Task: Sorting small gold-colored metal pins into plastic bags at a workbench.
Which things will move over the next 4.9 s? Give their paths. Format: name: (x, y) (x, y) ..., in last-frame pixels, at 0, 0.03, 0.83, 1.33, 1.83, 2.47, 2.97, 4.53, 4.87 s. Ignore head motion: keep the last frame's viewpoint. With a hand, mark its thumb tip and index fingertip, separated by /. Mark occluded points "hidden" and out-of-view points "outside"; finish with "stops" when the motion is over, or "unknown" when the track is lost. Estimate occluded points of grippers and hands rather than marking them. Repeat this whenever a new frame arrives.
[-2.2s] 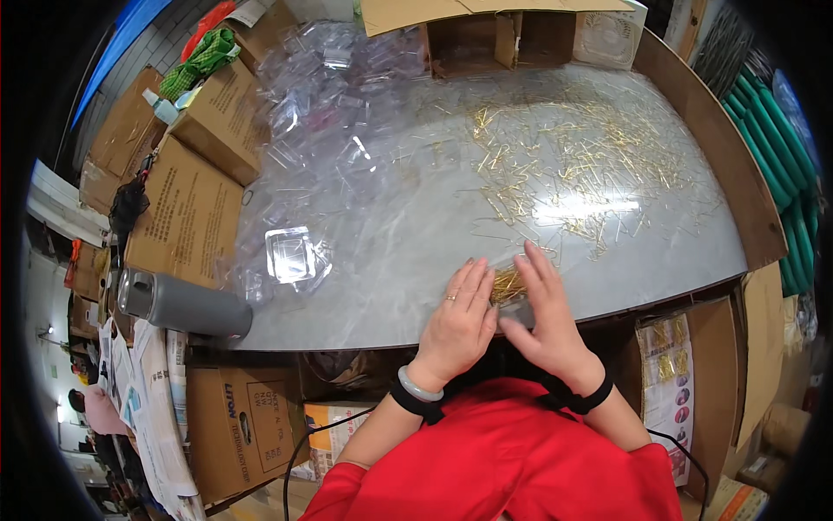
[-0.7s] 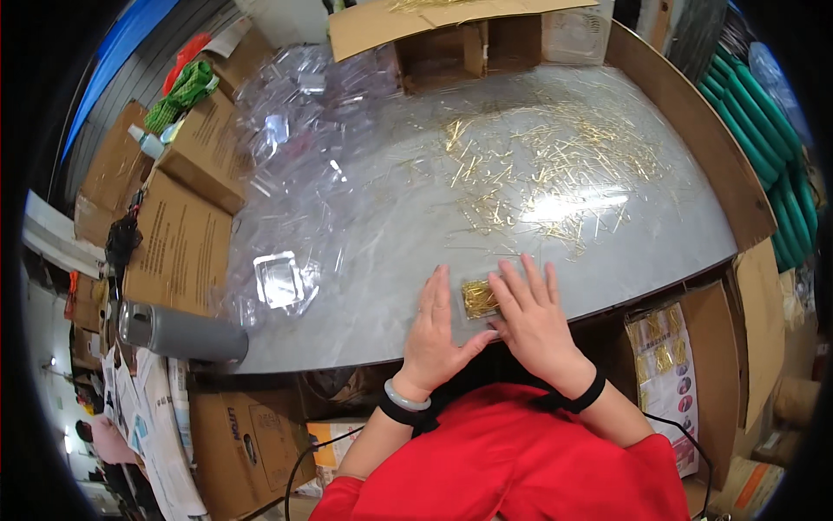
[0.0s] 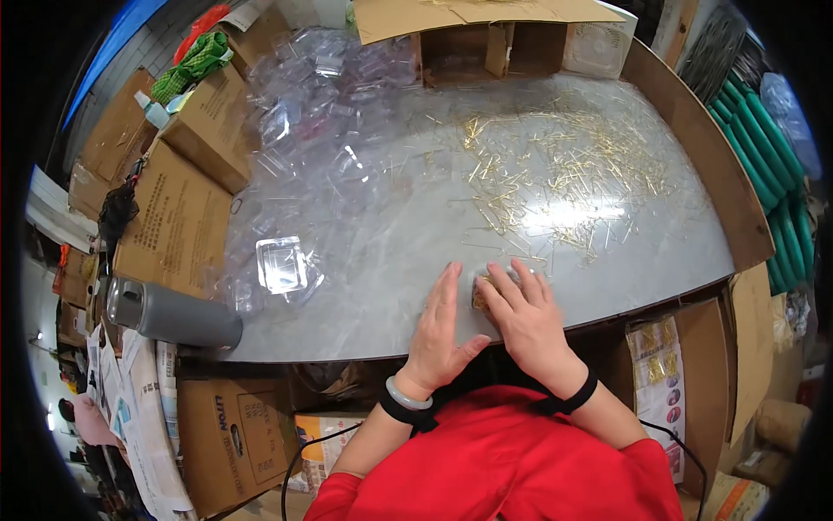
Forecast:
clear plastic tray filled with gold pins: (484, 293) (484, 293) (490, 304) (654, 239) (712, 235) (719, 241) stops
bunch of gold pins: hidden hidden hidden hidden hidden hidden (495, 263) (494, 287) (494, 288)
left hand: (492, 342)/(451, 268) (492, 342)/(451, 269) (506, 331)/(476, 272) (495, 342)/(460, 270) (496, 334)/(462, 273) (502, 322)/(469, 271) (504, 324)/(474, 271) (507, 323)/(477, 270) (502, 330)/(474, 270)
right hand: (497, 311)/(484, 278) (498, 311)/(484, 279) (492, 324)/(490, 276) (641, 258)/(660, 233) (704, 244)/(719, 231) (501, 219)/(497, 178) (510, 311)/(504, 258) (495, 239)/(481, 217) (519, 301)/(527, 253)

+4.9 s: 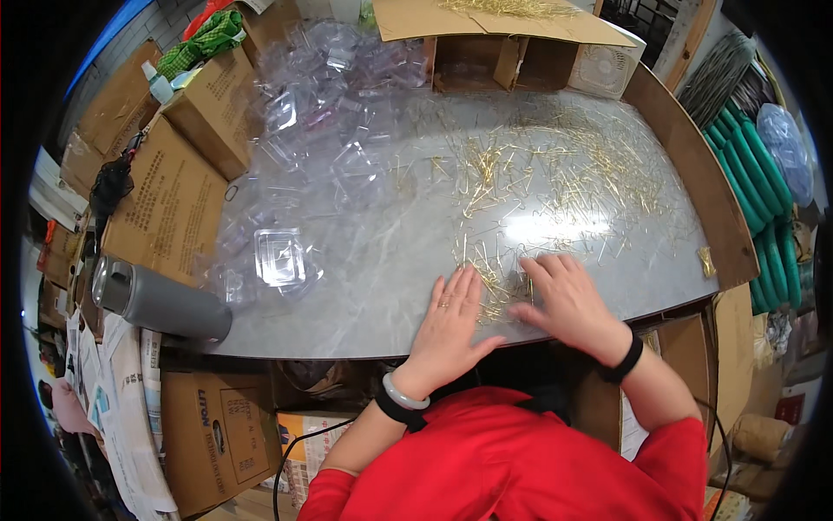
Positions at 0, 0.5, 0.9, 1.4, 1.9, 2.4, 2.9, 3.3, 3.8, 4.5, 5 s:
bunch of gold pins: (495, 293) (474, 284) (459, 296) (487, 295) (494, 298) (496, 301) (496, 299) (500, 302) (492, 302) (466, 306) (472, 296)
left hand: (499, 334)/(477, 274) (469, 326)/(468, 294) (464, 328)/(437, 266) (490, 323)/(477, 268) (489, 325)/(488, 284) (490, 326)/(481, 280) (496, 325)/(490, 276) (494, 321)/(496, 275) (484, 326)/(487, 270) (453, 338)/(440, 288) (480, 340)/(480, 321)
right hand: (518, 307)/(528, 261) (482, 318)/(492, 269) (505, 322)/(479, 307) (508, 310)/(510, 296) (527, 285)/(530, 253) (518, 322)/(522, 284) (512, 307)/(512, 279) (513, 306)/(512, 277) (482, 332)/(495, 264) (493, 310)/(489, 293) (497, 305)/(497, 289)

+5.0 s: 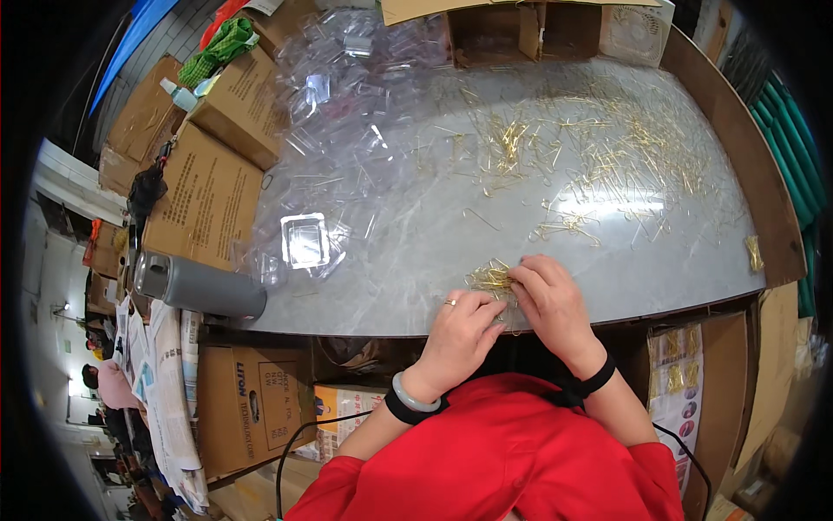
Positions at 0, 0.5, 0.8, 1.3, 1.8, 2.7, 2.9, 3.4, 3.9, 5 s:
bunch of gold pins: (492, 279) (507, 284) (514, 287) (514, 290) (506, 289) (527, 291) (518, 287) (494, 276) hidden (505, 290)
left hand: (499, 324)/(499, 305) (496, 303)/(505, 256) (502, 297)/(508, 258) (506, 305)/(506, 257) (492, 318)/(490, 263) (516, 304)/(524, 265) (506, 290)/(507, 256) (491, 287)/(487, 248) (513, 301)/(516, 253) (383, 247)/(371, 229)
right hand: (518, 289)/(516, 272) (521, 316)/(509, 267) (517, 307)/(516, 271) (522, 304)/(516, 264) (522, 305)/(515, 267) (525, 309)/(534, 258) (499, 294)/(507, 249) (503, 296)/(502, 271) (521, 297)/(522, 259) (529, 296)/(522, 284)

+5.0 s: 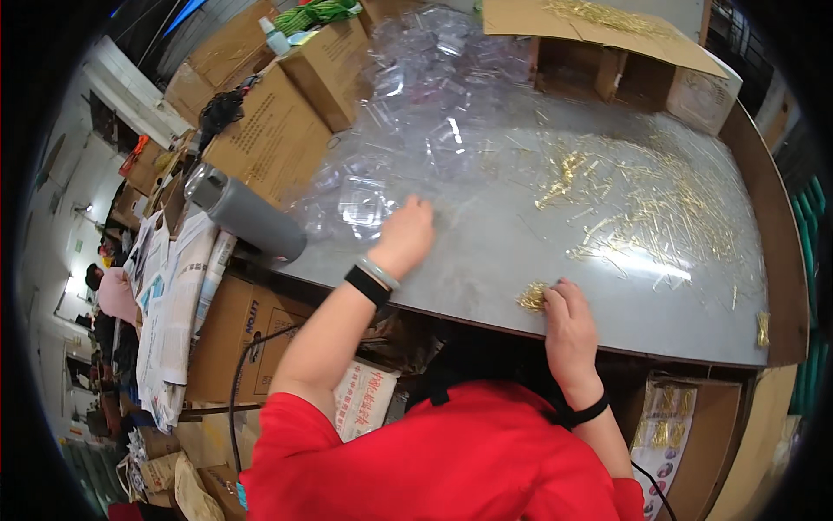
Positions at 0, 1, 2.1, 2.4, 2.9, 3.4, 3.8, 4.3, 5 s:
clear plastic blister tray: hidden (488, 370) (521, 321) (536, 308) (549, 310) (551, 315) (551, 315) (550, 310) (514, 297)
bunch of gold pins: (532, 297) (535, 300) (519, 324) (534, 313) (549, 310) (549, 314) (549, 315) (550, 310) (514, 297)
left hand: (431, 231)/(425, 211) (466, 364)/(458, 360) (510, 332)/(515, 297) (541, 339)/(523, 276) (537, 340)/(536, 280) (534, 332)/(543, 289) (536, 333)/(545, 290) (536, 331)/(544, 292) (516, 317)/(523, 280)
right hand: (552, 309)/(550, 295) (551, 312)/(552, 298) (531, 338)/(531, 326) (542, 318)/(543, 306) (551, 324)/(572, 286) (578, 313)/(582, 289) (581, 306)/(582, 292) (569, 310)/(570, 285) (527, 292)/(532, 269)

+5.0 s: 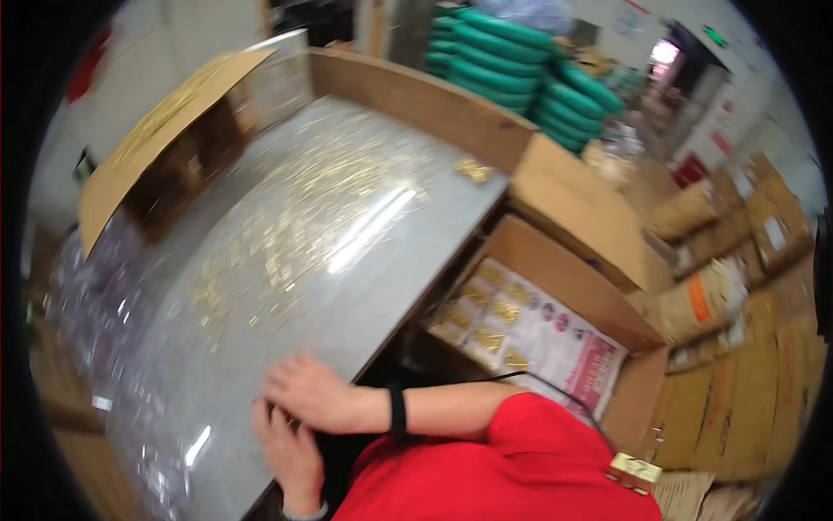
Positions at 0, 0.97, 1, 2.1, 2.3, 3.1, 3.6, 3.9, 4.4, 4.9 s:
clear plastic blister tray: (285, 415) (297, 405) (293, 405) (297, 398) (270, 411) (223, 425) stops
bunch of gold pins: (285, 415) (294, 407) (290, 407) (297, 397) (269, 410) (223, 425) stops
small bunch of gold pins: hidden hidden hidden (295, 311) (299, 326) (293, 370) (291, 386) (296, 380) (294, 382) (306, 372)
left hand: (305, 423)/(276, 398) (317, 419)/(275, 396) (319, 418)/(276, 395) (328, 414)/(283, 396) (300, 424)/(257, 411) (313, 419)/(267, 398) (314, 411)/(264, 388) (313, 409)/(267, 388) (313, 411)/(262, 389) (319, 404)/(282, 374)
right hand: (287, 403)/(269, 386) (314, 401)/(288, 384) (317, 401)/(289, 387) (299, 316)/(283, 284) (315, 349)/(293, 317) (305, 384)/(281, 358) (297, 385)/(277, 367) (243, 357)/(240, 346) (305, 383)/(280, 367) (333, 365)/(312, 337)

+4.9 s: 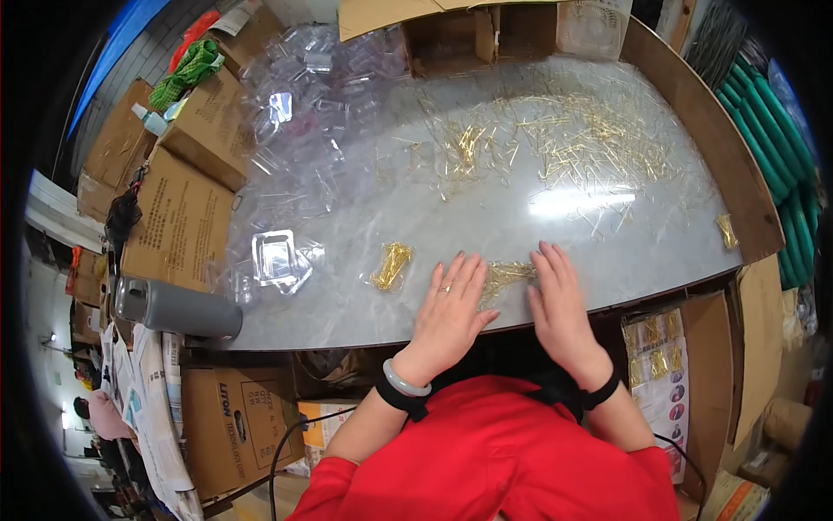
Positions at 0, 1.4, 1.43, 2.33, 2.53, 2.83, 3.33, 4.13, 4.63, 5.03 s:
small bunch of gold pins: (505, 276) (472, 300) (470, 300) (502, 285) (506, 285) (499, 284) (499, 291) (506, 303) stops
left hand: (490, 310)/(482, 261) (476, 316)/(459, 260) (471, 318)/(454, 266) (494, 307)/(491, 264) (495, 305)/(497, 269) (485, 303)/(491, 272) (484, 304)/(493, 277) (490, 313)/(500, 293) stops
right hand: (534, 288)/(538, 252) (495, 308)/(476, 273) (494, 309)/(477, 275) (523, 298)/(526, 273) (524, 307)/(523, 289) (502, 302)/(504, 263) (584, 240)/(593, 210) (556, 269)/(550, 254) (554, 252)/(552, 247) (546, 253)/(549, 248)

